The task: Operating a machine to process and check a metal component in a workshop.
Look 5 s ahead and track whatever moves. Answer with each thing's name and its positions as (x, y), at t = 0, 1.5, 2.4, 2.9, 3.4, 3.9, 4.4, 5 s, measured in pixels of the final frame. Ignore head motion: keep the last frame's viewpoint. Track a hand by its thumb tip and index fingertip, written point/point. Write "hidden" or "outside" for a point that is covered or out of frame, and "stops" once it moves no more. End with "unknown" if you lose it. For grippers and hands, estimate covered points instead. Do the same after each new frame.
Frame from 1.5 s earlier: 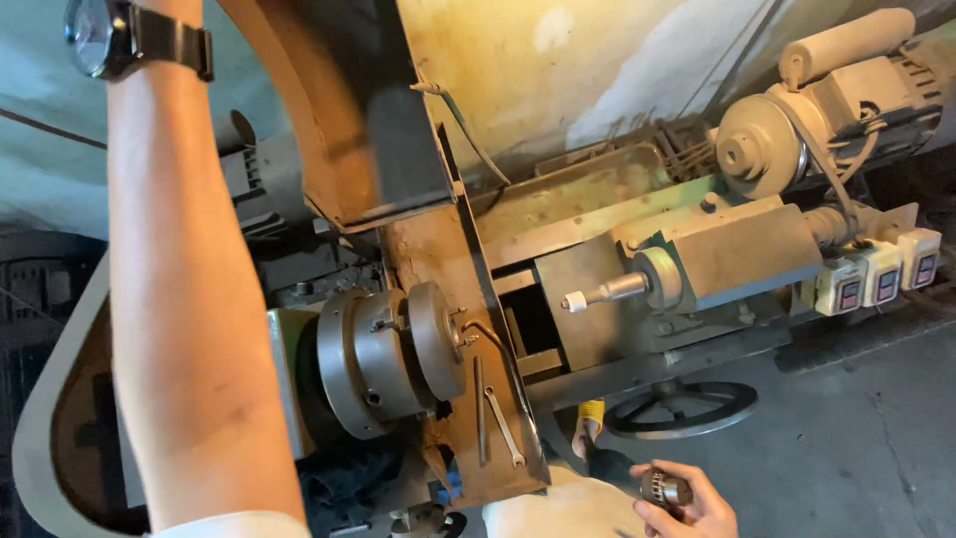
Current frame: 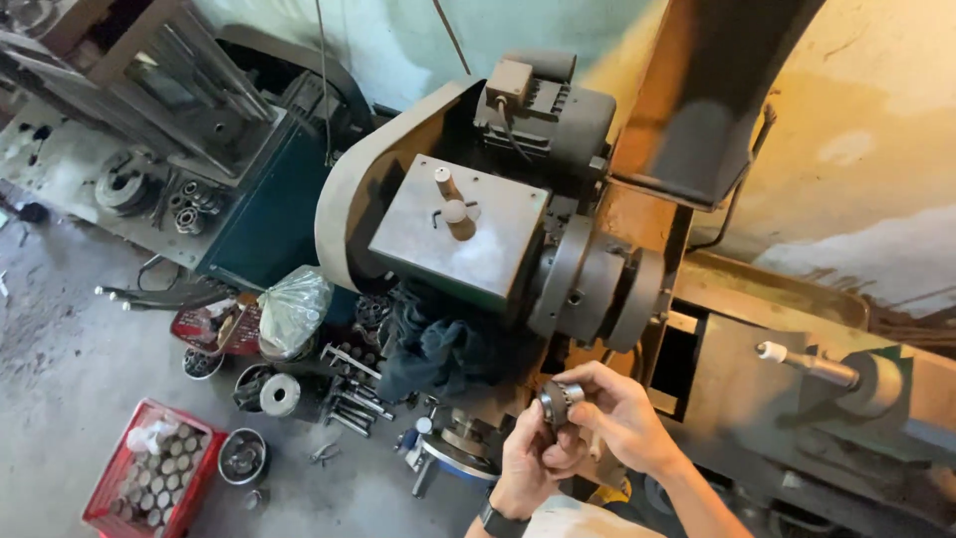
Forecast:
steel connecting rod: (554, 409) (482, 367) (622, 213) (408, 258) (626, 205) (618, 188) stops
steel pin with needle bearing: (572, 393) (485, 243) stops
left hand: (533, 400)/(559, 442) (495, 379)/(505, 361) (617, 215)/(623, 197) (419, 291)/(425, 272) (624, 210)/(629, 207) (616, 201)/(619, 204) stops
right hand: (571, 414)/(558, 384) (544, 290)/(553, 247) (661, 301)/(655, 293) (652, 317)/(647, 309) (666, 292)/(659, 294) (664, 288)/(654, 292) (652, 301)/(658, 283) (657, 297)/(664, 280)

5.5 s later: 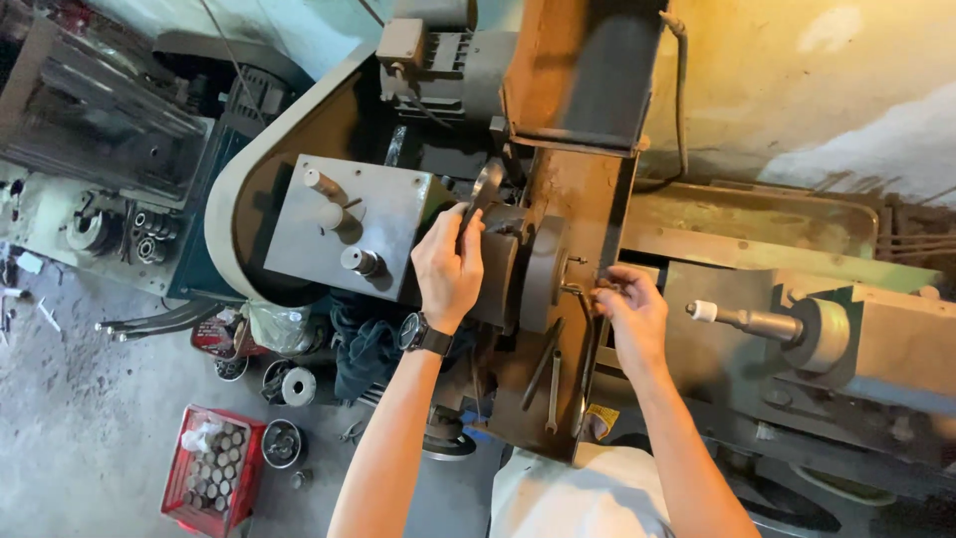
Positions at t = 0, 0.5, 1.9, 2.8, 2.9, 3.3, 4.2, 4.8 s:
left hand: (476, 214)/(479, 208) (472, 217)/(476, 212) (473, 223)/(475, 220) (473, 229)/(468, 221) (472, 233)/(468, 228) (482, 221)/(483, 211) (487, 206)/(492, 203) (487, 206)/(493, 205)
right hand: (599, 292)/(608, 274) (575, 301)/(576, 289) (572, 306)/(574, 293) (609, 275)/(606, 281) (600, 295)/(594, 283) (598, 287)/(593, 286) (584, 260)/(591, 246) (592, 253)/(586, 255)

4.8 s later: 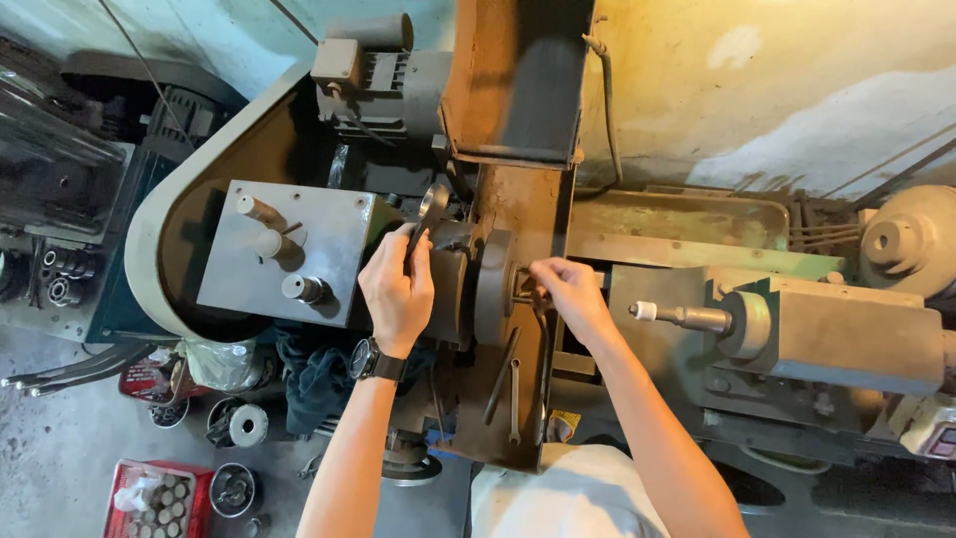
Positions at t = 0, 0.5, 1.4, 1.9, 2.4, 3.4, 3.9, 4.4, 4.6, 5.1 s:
steel connecting rod: (426, 218) (425, 217) (426, 216) (425, 217) (427, 219) (435, 230) (440, 227) (488, 393) (531, 484) (543, 466)
round metal clamping plate: hidden hidden (513, 285) (514, 287) (550, 328) (492, 382) (499, 376) (503, 382) stops
left hand: (422, 233)/(428, 232) (421, 231)/(429, 241) (421, 232)/(429, 236) (422, 233)/(428, 234) (423, 236)/(427, 234) (428, 247)/(429, 238) (432, 245)/(433, 238) (477, 429)/(495, 416) (539, 497)/(544, 508) (528, 489)/(532, 480)
right hand: (536, 269)/(530, 270) (535, 272)/(530, 267) (540, 266)/(539, 256) (495, 324)/(522, 261) (530, 357)/(555, 315) (489, 408)/(513, 368) (510, 383)/(508, 376) (574, 439)/(579, 412) (556, 408)/(565, 387) (612, 379)/(618, 369)

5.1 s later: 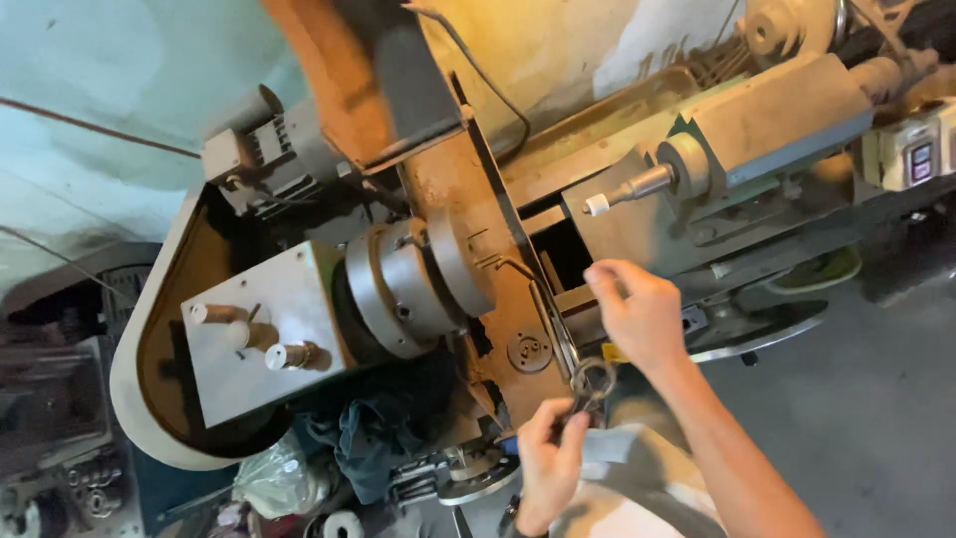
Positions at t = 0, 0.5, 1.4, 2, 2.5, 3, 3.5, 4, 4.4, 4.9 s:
steel connecting rod: (586, 393) (545, 364) (553, 351) (550, 353) (554, 345) (569, 351) (565, 353) (552, 341) (544, 303) (476, 244)
left hand: (583, 420)/(583, 411) (533, 401)/(535, 390) (548, 383)/(547, 375) (540, 389)/(559, 393) (549, 381)/(552, 366) (553, 389)/(548, 354) (549, 386)/(542, 355) (542, 371)/(546, 372) (534, 328)/(535, 338) (471, 237)/(467, 226)
right hand: (596, 279)/(598, 269) (581, 382)/(551, 320) (580, 359)/(552, 315) (595, 333)/(573, 325) (588, 352)/(565, 317) (590, 360)/(566, 321) (586, 365)/(562, 326) (586, 363)/(569, 312) (564, 318)/(554, 279) (490, 275)/(488, 245)

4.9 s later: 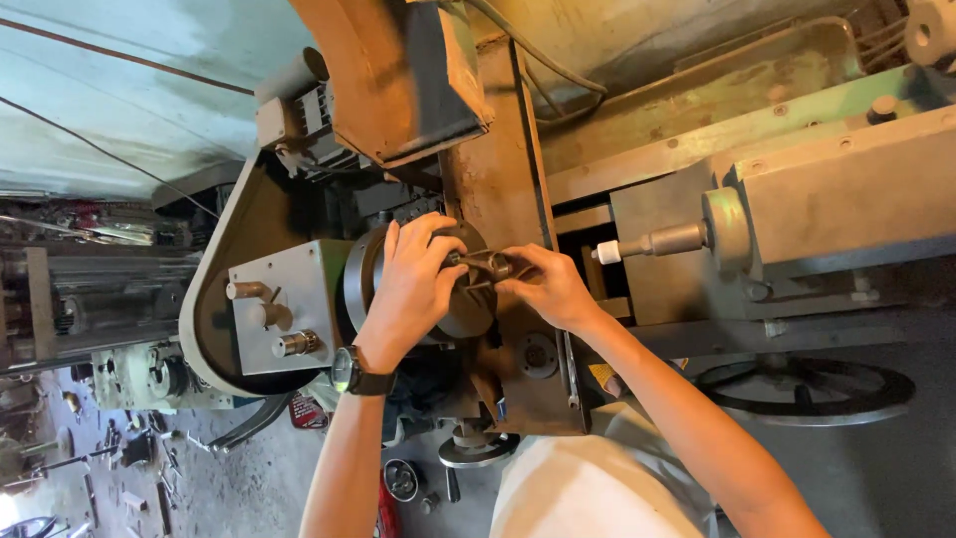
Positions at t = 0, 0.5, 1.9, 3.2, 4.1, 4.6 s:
steel connecting rod: (481, 263) (463, 267) (444, 285) (438, 287) (433, 290) (433, 294)
round metal clamping plate: (536, 354) (536, 354) (532, 321) (469, 274) (465, 281) (465, 281)
small metal nut: hidden hidden hidden hidden (528, 333) (489, 285)
left hand: (466, 266)/(463, 254) (456, 264)/(452, 255) (455, 288)/(441, 278) (451, 284)/(439, 276) (450, 290)/(434, 282) (450, 292)/(433, 285)
right hand: (498, 290)/(504, 256) (479, 301)/(485, 266) (518, 345)/(536, 291) (477, 302)/(465, 242) (528, 349)/(527, 335) (490, 298)/(495, 281)

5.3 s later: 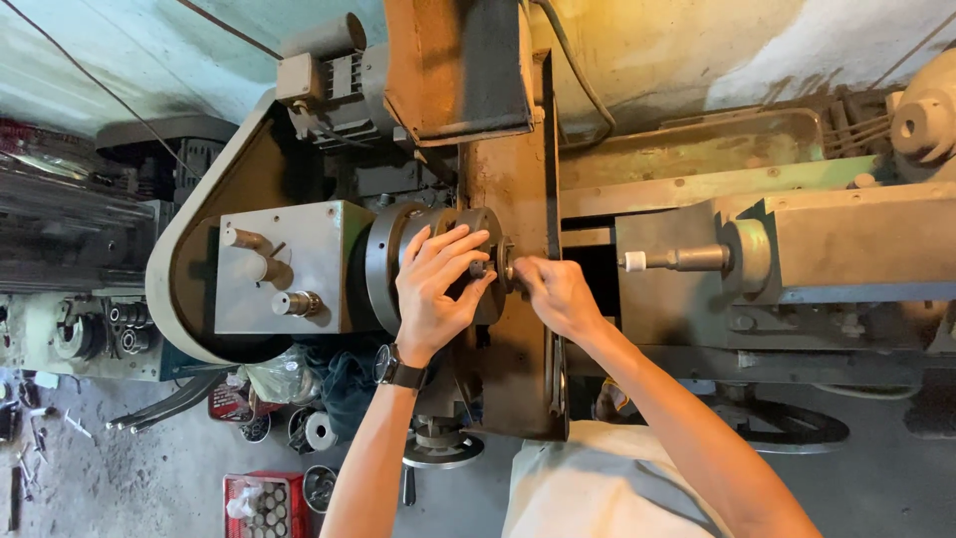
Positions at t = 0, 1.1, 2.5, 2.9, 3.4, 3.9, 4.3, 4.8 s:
small metal nut: hidden hidden hidden hidden hidden hidden (521, 336) (515, 244)
right hand: (519, 260)/(531, 290) (537, 283)/(532, 274) (515, 270)/(522, 264) (532, 249)/(525, 279) (527, 262)/(535, 299) (523, 345)/(520, 332) (523, 339)/(520, 328) (519, 250)/(513, 237)

